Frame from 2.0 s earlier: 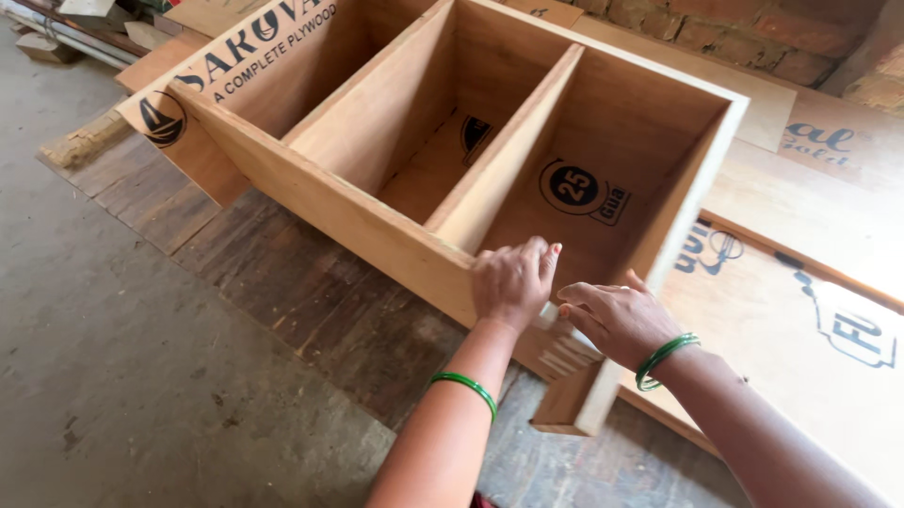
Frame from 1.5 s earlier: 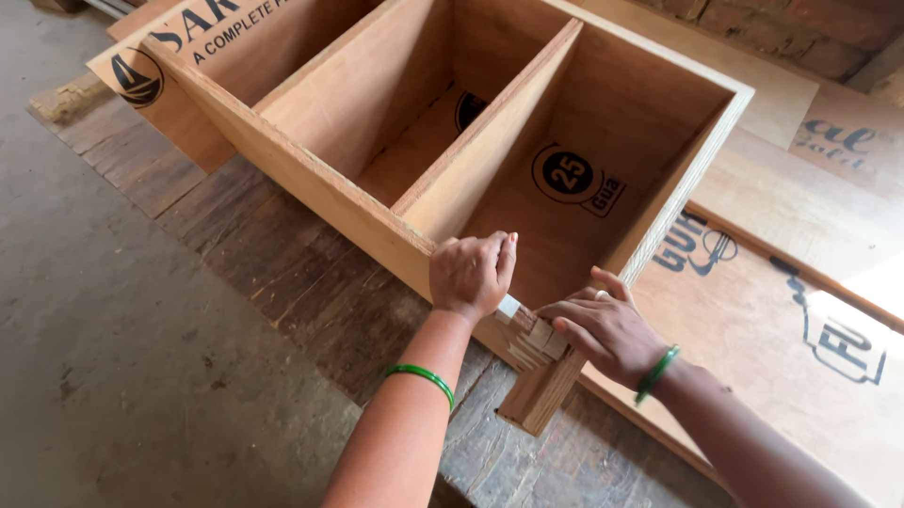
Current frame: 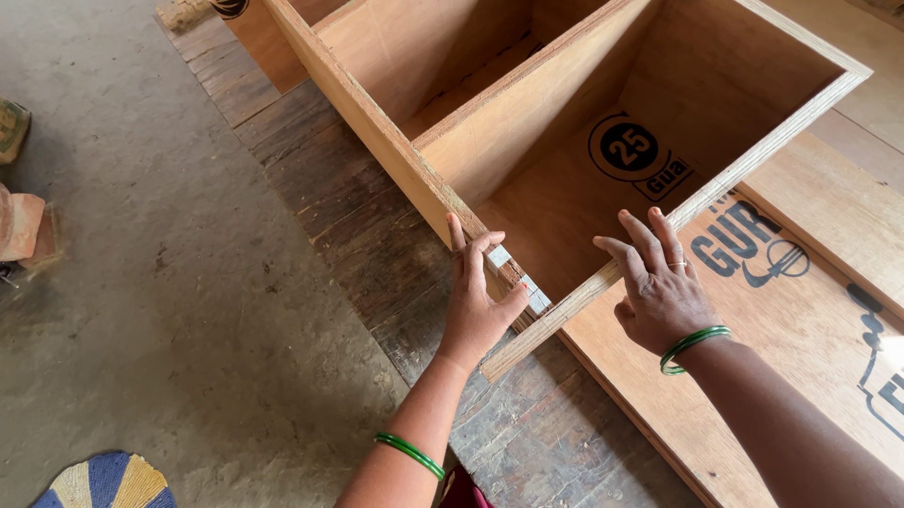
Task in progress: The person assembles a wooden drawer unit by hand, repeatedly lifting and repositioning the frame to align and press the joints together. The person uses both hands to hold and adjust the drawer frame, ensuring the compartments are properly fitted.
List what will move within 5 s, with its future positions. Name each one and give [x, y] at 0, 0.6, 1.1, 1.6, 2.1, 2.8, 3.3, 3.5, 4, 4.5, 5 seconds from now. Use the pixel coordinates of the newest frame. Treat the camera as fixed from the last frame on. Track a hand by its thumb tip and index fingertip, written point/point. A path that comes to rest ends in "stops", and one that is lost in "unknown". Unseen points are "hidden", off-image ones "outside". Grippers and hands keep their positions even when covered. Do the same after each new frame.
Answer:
plywood drawer frame with three compartments: [494, 92] [494, 91] [494, 93] [496, 95] [494, 96] [495, 85] [491, 80] [500, 86] [492, 99] [467, 118] [463, 122]
left hand: [526, 285]/[502, 231] [521, 288]/[515, 247] [504, 285]/[515, 264] [533, 318]/[529, 275] [537, 322]/[529, 290] [604, 263]/[593, 251] [608, 267]/[598, 263] [614, 266]/[599, 260] [626, 290]/[608, 278] [606, 318]/[590, 310] [598, 326]/[588, 317]
right hand: [629, 307]/[597, 236] [635, 301]/[600, 232] [634, 300]/[598, 231] [629, 301]/[597, 232] [630, 301]/[597, 232] [635, 276]/[603, 230] [632, 248]/[617, 238] [629, 246]/[620, 239] [635, 262]/[626, 256] [622, 292]/[609, 283] [618, 301]/[608, 295]

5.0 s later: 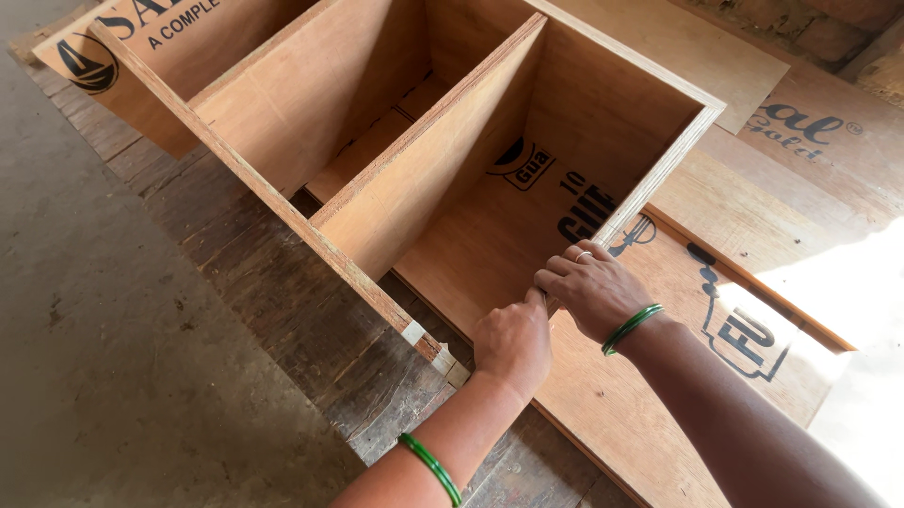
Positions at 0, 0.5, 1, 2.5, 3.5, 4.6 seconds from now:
plywood drawer frame with three compartments: [393, 138] [376, 141] [342, 132] [302, 31] [228, 4] [253, 15]
left hand: [538, 317]/[529, 310] [548, 322]/[535, 306] [421, 291]/[403, 243] [157, 51]/[133, 10] outside [242, 38]/[273, 10]
right hand: [553, 292]/[544, 288] [558, 300]/[526, 280] [593, 281]/[548, 258] [212, 117]/[243, 103] [197, 126]/[225, 117] [171, 36]/[194, 70]

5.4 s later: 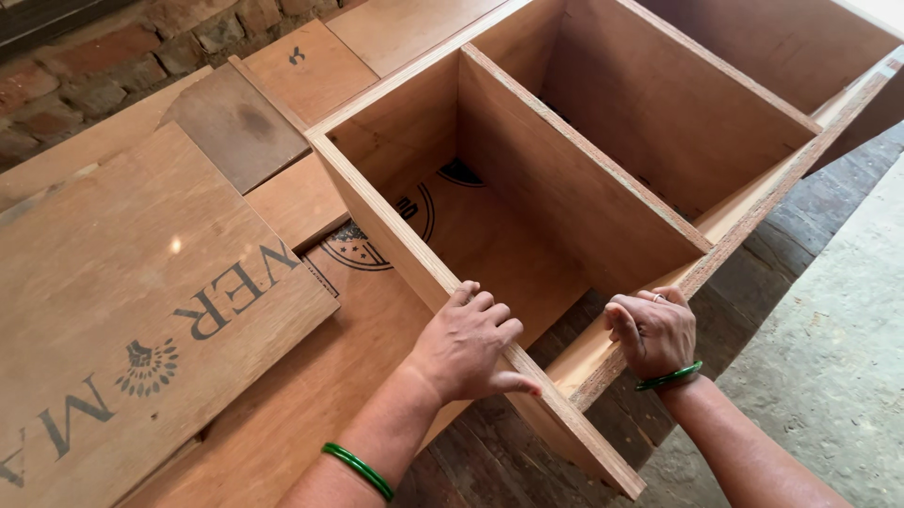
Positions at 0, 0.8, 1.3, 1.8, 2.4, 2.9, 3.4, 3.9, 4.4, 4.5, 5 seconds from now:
plywood drawer frame with three compartments: [600, 176] [596, 183] [580, 180] [572, 180] [577, 183] [590, 189] [628, 187] [606, 175] [586, 148] [600, 141] [639, 124]
left hand: [542, 398]/[500, 339] [524, 404]/[506, 340] [520, 399]/[507, 348] [489, 414]/[476, 359] [535, 433]/[513, 356] [532, 416]/[512, 357] [492, 393]/[468, 347] [536, 373]/[474, 349] [535, 363]/[481, 355] [540, 358]/[484, 347] [599, 339]/[537, 309]
right hand: [611, 305]/[616, 328] [612, 308]/[615, 332] [606, 311]/[616, 340] [582, 321]/[589, 349] [578, 317]/[587, 346] [574, 316]/[577, 341] [544, 409]/[543, 367] [538, 401]/[528, 359] [551, 383]/[515, 341] [578, 358]/[541, 313] [664, 299]/[626, 244]

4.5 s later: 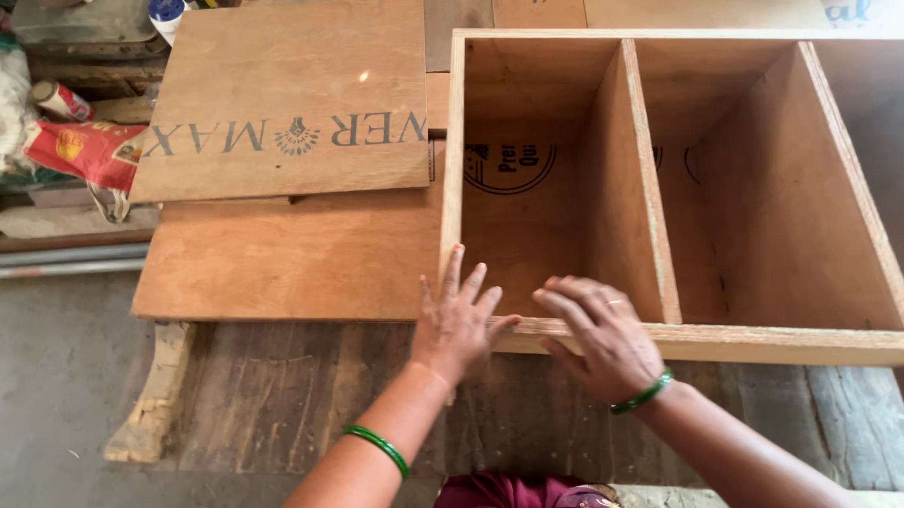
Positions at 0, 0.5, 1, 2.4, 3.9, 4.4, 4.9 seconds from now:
plywood drawer frame with three compartments: [706, 200] [776, 219] [791, 259] [856, 250] outside outside outside
left hand: [521, 321]/[497, 288] [571, 342]/[544, 284] [719, 391]/[662, 315] [795, 400]/[800, 322] outside outside outside
right hand: [541, 337]/[542, 286] [669, 381]/[670, 308] [731, 404]/[749, 322] outside outside outside outside

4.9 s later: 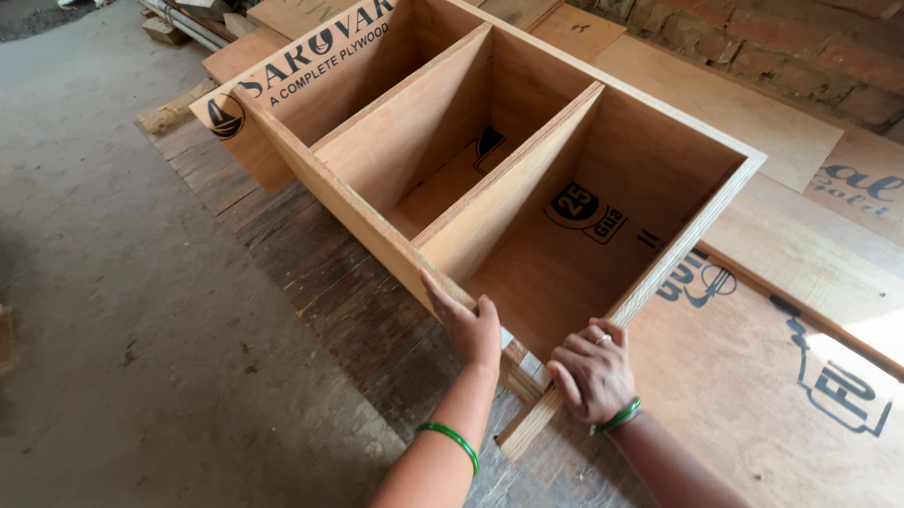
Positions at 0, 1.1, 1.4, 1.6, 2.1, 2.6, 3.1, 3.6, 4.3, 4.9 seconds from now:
plywood drawer frame with three compartments: [463, 176] [467, 161] [468, 170] [470, 178] [465, 180] [442, 178] [451, 195] [506, 214] [523, 192] [561, 178]
left hand: [482, 297]/[417, 272] [471, 297]/[432, 252] [489, 286]/[443, 254] [567, 361]/[527, 313] [542, 394]/[539, 340] [523, 386]/[537, 333] [540, 375]/[545, 326] [538, 361]/[543, 325] [537, 370]/[529, 330] [532, 383]/[503, 325]
right hand: [551, 362]/[554, 361] [551, 358]/[552, 356] [551, 356]/[552, 350] [548, 349]/[548, 342] [552, 344]/[547, 342] [545, 327]/[548, 332] [553, 321]/[553, 322] [556, 316]/[549, 312] [545, 324]/[536, 320] [532, 322]/[524, 317]

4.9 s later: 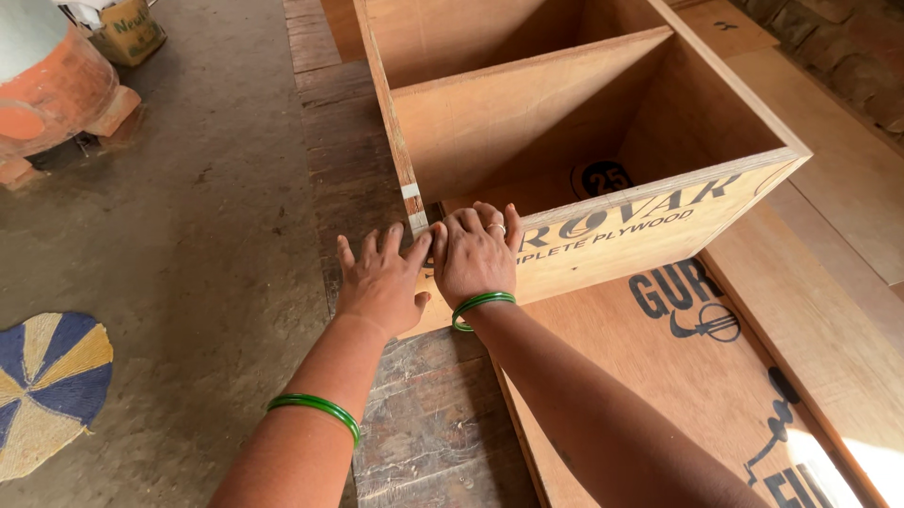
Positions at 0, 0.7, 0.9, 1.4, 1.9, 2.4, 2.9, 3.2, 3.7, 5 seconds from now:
plywood drawer frame with three compartments: [537, 92] [522, 100] [509, 85] [532, 55] [524, 28] [520, 24] [527, 25] [524, 26] [532, 39] [507, 71]
left hand: [425, 298]/[425, 230] [413, 271]/[438, 225] [411, 274]/[438, 228] [483, 265]/[472, 190] [538, 243]/[485, 219] [540, 233]/[486, 207] [536, 229]/[481, 204] [537, 231]/[482, 206] [542, 229]/[489, 205] [432, 251]/[449, 185]
right hand: [440, 228]/[444, 229] [449, 281]/[453, 222] [480, 284]/[477, 203] [603, 223]/[610, 182] [592, 209]/[630, 179] [590, 202]/[633, 172] [586, 201]/[628, 171] [587, 200]/[628, 170] [582, 209]/[583, 130] [538, 228]/[550, 173]

